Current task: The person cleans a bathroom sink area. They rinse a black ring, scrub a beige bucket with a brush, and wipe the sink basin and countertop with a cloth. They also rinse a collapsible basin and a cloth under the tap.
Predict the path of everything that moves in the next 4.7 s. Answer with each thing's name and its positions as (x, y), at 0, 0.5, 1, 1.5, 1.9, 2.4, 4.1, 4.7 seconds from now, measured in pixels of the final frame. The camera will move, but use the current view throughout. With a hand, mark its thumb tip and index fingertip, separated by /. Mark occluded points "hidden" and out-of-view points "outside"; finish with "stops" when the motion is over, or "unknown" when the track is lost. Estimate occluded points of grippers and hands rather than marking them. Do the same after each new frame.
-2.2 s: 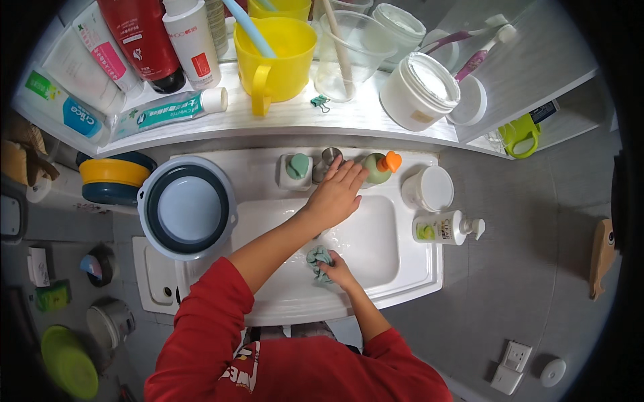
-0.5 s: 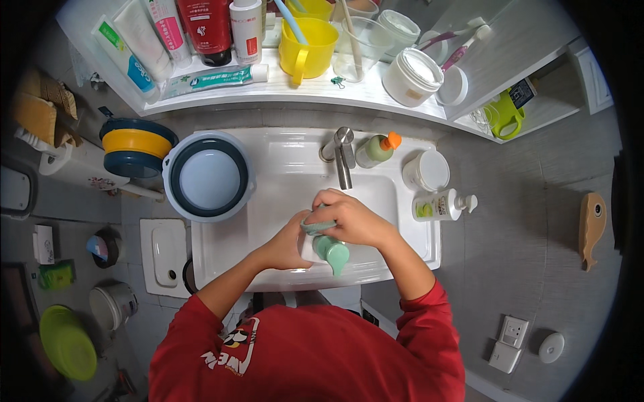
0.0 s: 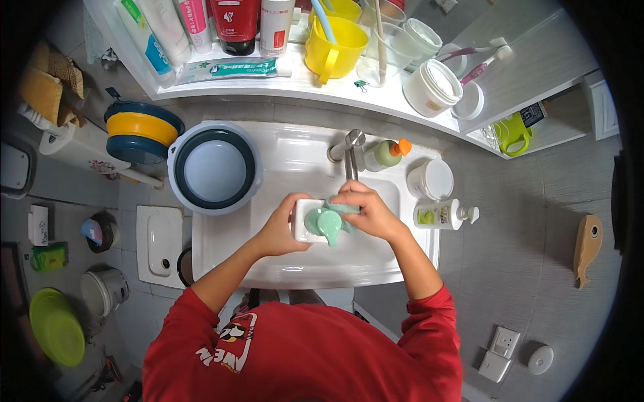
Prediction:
green cleaning cloth: (344, 210) (337, 218) (306, 215) (326, 224) (320, 224) (303, 220) (325, 163) (316, 143)
square white soap dispenser with green pump: (315, 222) (315, 201) (317, 193) (310, 189) (311, 201) (314, 201) (262, 227) (255, 228)
left hand: (311, 244)/(312, 202) (319, 221)/(299, 187) (312, 209)/(296, 184) (317, 208)/(290, 176) (316, 223)/(295, 186) (310, 219)/(297, 189) (264, 261)/(252, 220) (262, 262)/(247, 222)
right hand: (342, 215)/(332, 202) (339, 216)/(338, 201) (312, 220)/(313, 205) (326, 231)/(326, 215) (328, 227)/(326, 212) (313, 229)/(306, 215) (304, 157)/(307, 152) (307, 147)/(307, 137)

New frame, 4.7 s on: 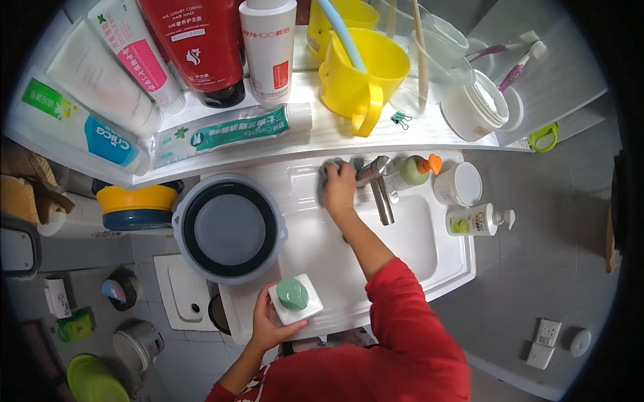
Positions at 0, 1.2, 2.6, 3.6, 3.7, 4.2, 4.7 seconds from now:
green cleaning cloth: (334, 173) (381, 196) (420, 177) (432, 252) (437, 259) (436, 272) (392, 268)
square white soap dispenser with green pump: (295, 298) (325, 182) stops
left hand: (306, 323)/(280, 283) (326, 202)/(301, 172) (348, 295)/(350, 288) (358, 304)/(358, 298) (357, 305)/(359, 300) (351, 311)/(352, 305) (322, 324)/(322, 317)
right hand: (325, 179)/(322, 168) (364, 212)/(365, 199) (411, 182)/(419, 170) (426, 260)/(432, 248) (437, 263)/(442, 251) (426, 272)/(436, 273) (390, 278)/(399, 259)

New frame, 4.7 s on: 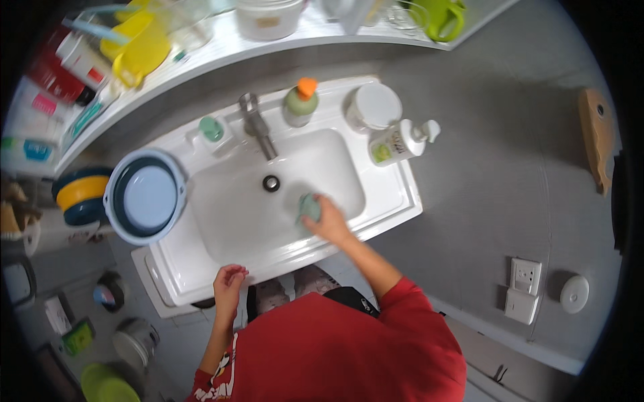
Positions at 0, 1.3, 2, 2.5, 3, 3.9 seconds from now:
green cleaning cloth: (309, 209) (186, 277) (276, 255) (180, 296) (307, 262) (359, 198)
left hand: (240, 274)/(240, 268) (205, 331)/(201, 326) (208, 324)/(204, 318) (210, 340)/(206, 336) (216, 322)/(212, 316) (227, 298)/(226, 291)
right hand: (307, 219)/(317, 198) (194, 283)/(184, 277) (278, 255)/(266, 256) (190, 299)/(175, 293) (316, 265)/(300, 263) (354, 212)/(349, 202)

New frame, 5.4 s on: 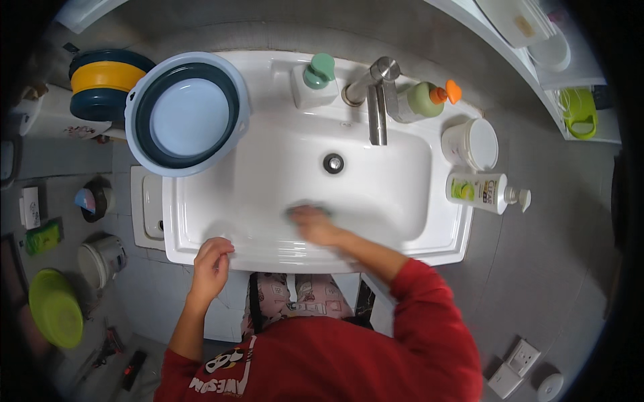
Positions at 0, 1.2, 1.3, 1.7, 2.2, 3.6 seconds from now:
green cleaning cloth: (307, 212) (292, 143) (316, 142) (282, 137) (276, 138) (408, 146)
left hand: (221, 255)/(228, 250) (216, 255)/(222, 252) (212, 257)/(217, 255) (205, 256)/(208, 253) (251, 210)/(254, 196) (277, 166)/(279, 138)
right hand: (308, 228)/(301, 215) (302, 134)/(311, 136) (325, 135)/(334, 137) (296, 126)/(305, 130) (299, 129)/(305, 134) (390, 155)/(399, 145)

